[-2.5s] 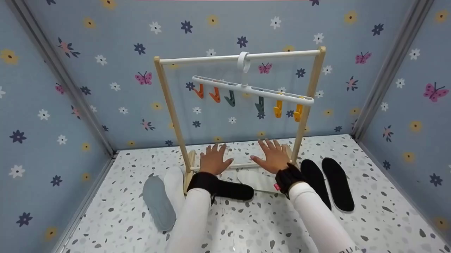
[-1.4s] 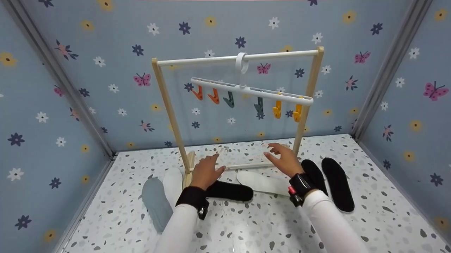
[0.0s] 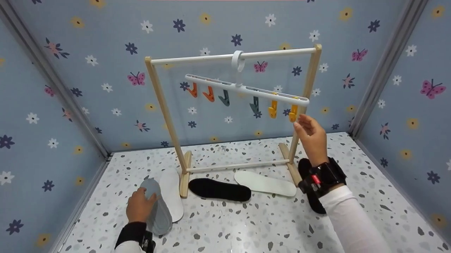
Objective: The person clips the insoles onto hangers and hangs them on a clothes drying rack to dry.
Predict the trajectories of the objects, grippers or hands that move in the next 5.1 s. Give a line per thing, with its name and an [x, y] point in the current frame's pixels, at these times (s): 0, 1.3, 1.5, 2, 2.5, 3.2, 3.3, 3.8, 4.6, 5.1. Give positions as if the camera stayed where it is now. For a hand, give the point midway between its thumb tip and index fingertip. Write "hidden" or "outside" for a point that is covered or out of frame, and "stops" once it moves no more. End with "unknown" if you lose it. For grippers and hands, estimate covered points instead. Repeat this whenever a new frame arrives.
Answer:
gray insole: [157, 207] [156, 205] [156, 205] [155, 205] [153, 204] [157, 197] [159, 196] [168, 192] [194, 180] [214, 178]
left hand: [146, 188] [139, 198] [139, 198] [139, 201] [136, 194] [140, 185] [142, 184] [150, 179] [178, 170] [198, 168]
right hand: [293, 116] [289, 104] [289, 104] [288, 106] [288, 105] stops

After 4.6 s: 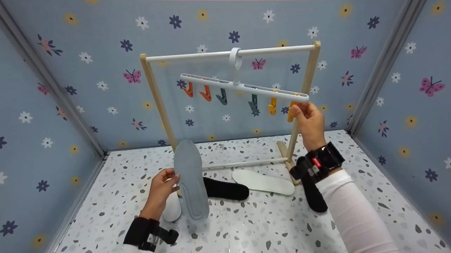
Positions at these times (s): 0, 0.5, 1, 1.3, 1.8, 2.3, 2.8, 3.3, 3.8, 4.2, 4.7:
gray insole: [191, 180] [212, 178] [228, 176] [235, 176] [247, 173] [258, 173] [263, 171] [272, 167] [275, 166] [278, 165] [282, 163]
left hand: [175, 169] [195, 167] [212, 165] [219, 165] [232, 161] [242, 160] [247, 157] [256, 153] [259, 152] [263, 150] [266, 148]

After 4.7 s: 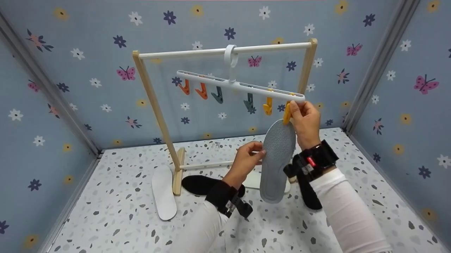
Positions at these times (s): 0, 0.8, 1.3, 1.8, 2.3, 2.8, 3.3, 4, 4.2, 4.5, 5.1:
gray insole: [277, 161] [281, 160] [279, 157] [274, 151] [272, 149] [270, 148] [272, 143] [259, 143] stops
left hand: [261, 146] [264, 144] [263, 145] [253, 154] [239, 169] [208, 177] [187, 178] [152, 178] [147, 180] [142, 183] [142, 186]
right hand: [286, 99] [286, 100] [285, 101] [283, 102] [281, 102] [281, 101] [286, 100] [287, 104] [278, 106] [269, 107] [264, 103]

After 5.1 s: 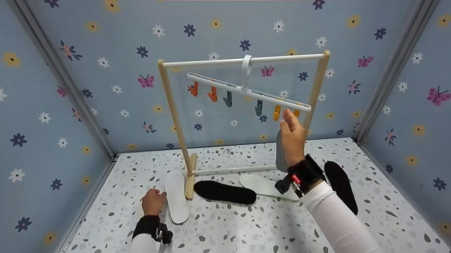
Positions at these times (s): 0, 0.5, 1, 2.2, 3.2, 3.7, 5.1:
white insole: [176, 197] [177, 196] [177, 196] [177, 196] [179, 192] [195, 188] [242, 167]
left hand: [157, 189] [164, 193] [164, 192] [163, 189] [163, 186] [181, 181] [228, 159]
right hand: [279, 111] [280, 107] [277, 109] [276, 102] stops

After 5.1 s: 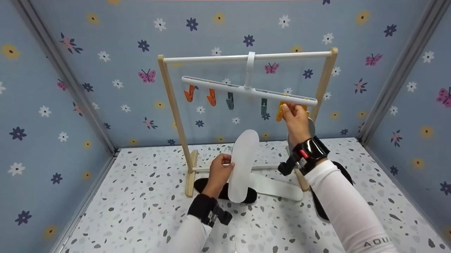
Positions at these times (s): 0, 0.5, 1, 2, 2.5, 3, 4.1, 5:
white insole: [242, 166] [251, 163] [258, 161] [266, 158] [268, 157] [269, 155] [270, 155] [270, 148]
left hand: [229, 158] [237, 155] [244, 153] [250, 150] [252, 149] [253, 148] [255, 147] [247, 154]

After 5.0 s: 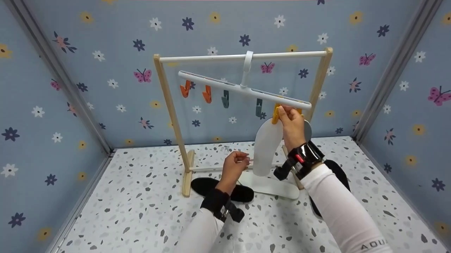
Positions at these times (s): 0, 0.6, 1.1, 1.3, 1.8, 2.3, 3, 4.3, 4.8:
white insole: [266, 147] [269, 146] [274, 136] stops
black insole: [217, 188] [217, 188] [217, 188] [217, 188] [217, 188] [217, 188] [225, 192] [227, 193] [231, 190]
left hand: [244, 154] [235, 163] [220, 170] [213, 172] [194, 182] [193, 191] [199, 184] [199, 175] [206, 169]
right hand: [274, 104] [275, 106] [280, 112] [283, 115] [291, 120] [289, 124] [276, 117] [275, 120] [272, 117]

